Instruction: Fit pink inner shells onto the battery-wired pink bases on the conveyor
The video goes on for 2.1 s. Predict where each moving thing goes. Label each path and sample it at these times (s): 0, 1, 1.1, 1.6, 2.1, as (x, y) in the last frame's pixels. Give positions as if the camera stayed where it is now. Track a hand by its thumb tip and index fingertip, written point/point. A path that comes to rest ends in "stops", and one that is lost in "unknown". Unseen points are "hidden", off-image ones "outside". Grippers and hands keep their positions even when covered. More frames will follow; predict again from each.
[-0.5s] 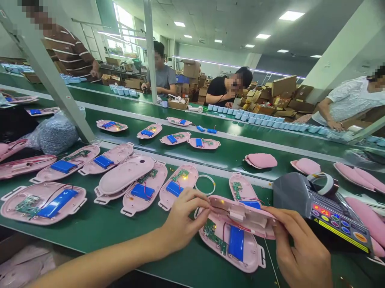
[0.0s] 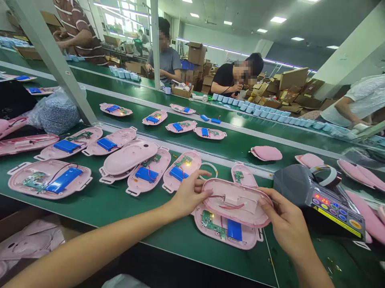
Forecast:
pink inner shell with red wires: (236, 202) (230, 203) (228, 203) (232, 202) (214, 202)
left hand: (215, 193)/(212, 180) (220, 196)/(212, 195) (219, 196)/(211, 193) (219, 198)/(219, 193) (211, 202)/(216, 196)
right hand: (260, 198)/(253, 190) (302, 222)/(291, 220) (341, 239)/(316, 236) (283, 217)/(278, 221) (217, 190)/(223, 196)

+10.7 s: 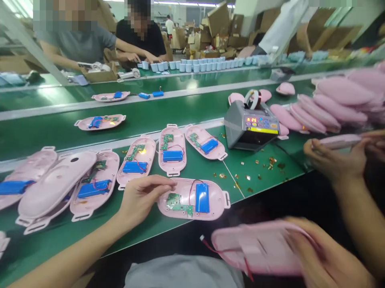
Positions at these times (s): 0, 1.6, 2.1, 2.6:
pink inner shell with red wires: (262, 248) (187, 178) (196, 173) (198, 168)
left hand: (171, 184)/(173, 185) (166, 173)/(167, 172) (168, 176)/(172, 164) (164, 183)/(170, 172)
right hand: (289, 136)/(278, 159) (259, 136)/(251, 145) (194, 164)/(196, 171) (166, 169)/(172, 174)

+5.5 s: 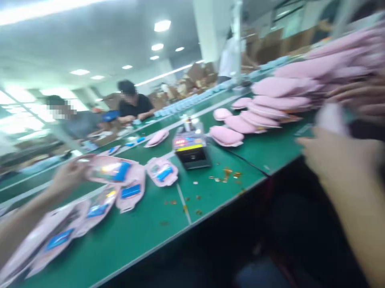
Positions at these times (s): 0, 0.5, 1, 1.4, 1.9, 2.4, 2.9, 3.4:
pink base with blue battery: hidden (141, 228) (140, 232) (129, 243) stops
pink inner shell with red wires: hidden hidden outside (151, 204) (124, 214) (135, 213) (138, 213) (130, 218)

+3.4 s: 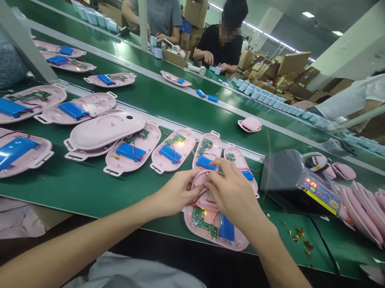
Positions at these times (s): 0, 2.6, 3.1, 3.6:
pink inner shell with red wires: (208, 190) (228, 120) stops
pink base with blue battery: (239, 164) (251, 211) (221, 268) (197, 224)
left hand: (207, 189)/(212, 183) (281, 214)/(262, 201) (224, 244)/(220, 239) (192, 194)/(192, 198)

